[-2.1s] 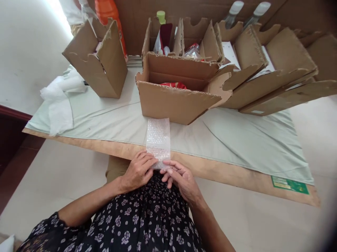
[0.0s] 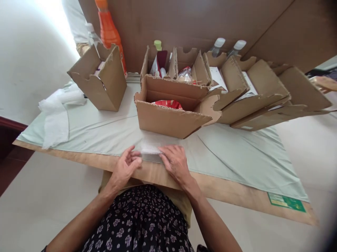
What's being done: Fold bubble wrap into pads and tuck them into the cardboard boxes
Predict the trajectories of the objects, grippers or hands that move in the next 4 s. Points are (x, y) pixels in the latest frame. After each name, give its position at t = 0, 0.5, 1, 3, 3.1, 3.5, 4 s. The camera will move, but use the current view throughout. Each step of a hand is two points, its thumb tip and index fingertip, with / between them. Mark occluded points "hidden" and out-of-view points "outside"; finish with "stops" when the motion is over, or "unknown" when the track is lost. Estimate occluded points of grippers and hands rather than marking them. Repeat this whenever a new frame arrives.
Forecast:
small bubble wrap piece: (151, 151) (165, 161) (199, 99) (213, 82) (219, 94) (153, 122) (149, 124)
cardboard box with red snack bags: (173, 110) (173, 110) (175, 110) (206, 83) (212, 91) (134, 127) (134, 112)
left hand: (140, 156)/(137, 146) (164, 160)/(164, 146) (152, 120)/(159, 118) (148, 125)/(134, 89) (150, 132)/(136, 98) (116, 152)/(108, 137) (121, 127)/(110, 112)
right hand: (160, 152)/(156, 149) (175, 167)/(171, 165) (197, 97)/(210, 106) unknown

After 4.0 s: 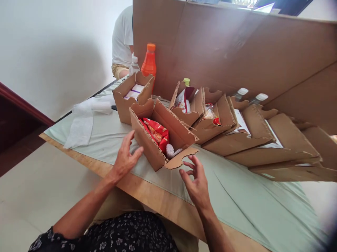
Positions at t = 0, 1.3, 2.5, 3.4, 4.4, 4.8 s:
cardboard box with red snack bags: (160, 137) (157, 109) (160, 103) stops
cardboard box with white and purple packs: (133, 96) (133, 96) (132, 117) (180, 142) (205, 147) (205, 147)
long bubble wrap sheet: (80, 130) (80, 130) (80, 130) (80, 130) (123, 160) (157, 182)
left hand: (143, 146)/(135, 129) (145, 133)/(142, 125) (135, 127)/(138, 131) (144, 137)/(149, 128) (117, 184)/(123, 183) (132, 196)/(140, 200)
right hand: (179, 167)/(186, 155) (154, 144)/(164, 129) (158, 142)/(157, 136) (186, 162)/(192, 155) (164, 185)/(159, 171) (170, 180)/(170, 174)

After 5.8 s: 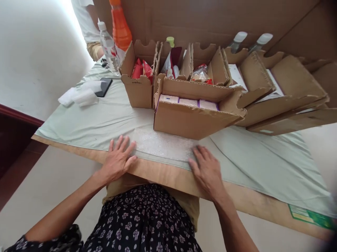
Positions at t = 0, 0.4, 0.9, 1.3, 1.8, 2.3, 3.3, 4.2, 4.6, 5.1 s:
cardboard box with white and purple packs: (194, 111) (194, 111) (194, 111) (194, 111) (194, 111) (194, 111) (191, 111) (167, 126) (205, 132) (85, 121)
long bubble wrap sheet: (163, 146) (162, 148) (170, 148) (175, 150) (187, 160) (195, 99) (195, 98) (168, 114) (203, 122) (79, 113)
left hand: (136, 153)/(138, 140) (144, 153)/(146, 142) (148, 153)/(153, 145) (151, 143)/(151, 141) (149, 143)/(149, 134) (158, 94)/(158, 100) (166, 99)/(162, 85) (142, 122)/(128, 93) (174, 132)/(154, 99) (77, 137)/(42, 125)
right hand: (188, 156)/(188, 145) (176, 156)/(172, 146) (189, 157)/(185, 149) (195, 152)/(195, 150) (216, 164)/(225, 142) (230, 104)/(230, 105) (227, 109)/(227, 97) (213, 130)/(222, 107) (237, 142)/(260, 120) (110, 106)/(111, 88)

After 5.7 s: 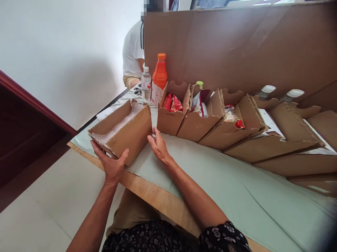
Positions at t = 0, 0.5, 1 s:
cardboard box with white and purple packs: (123, 132) (149, 103) (149, 107)
long bubble wrap sheet: (120, 123) (151, 97) (152, 97)
left hand: (129, 148)/(92, 138) (155, 123)/(134, 108) (147, 148)/(140, 137)
right hand: (148, 138)/(150, 127) (150, 146)/(146, 140) (149, 147)/(145, 142)

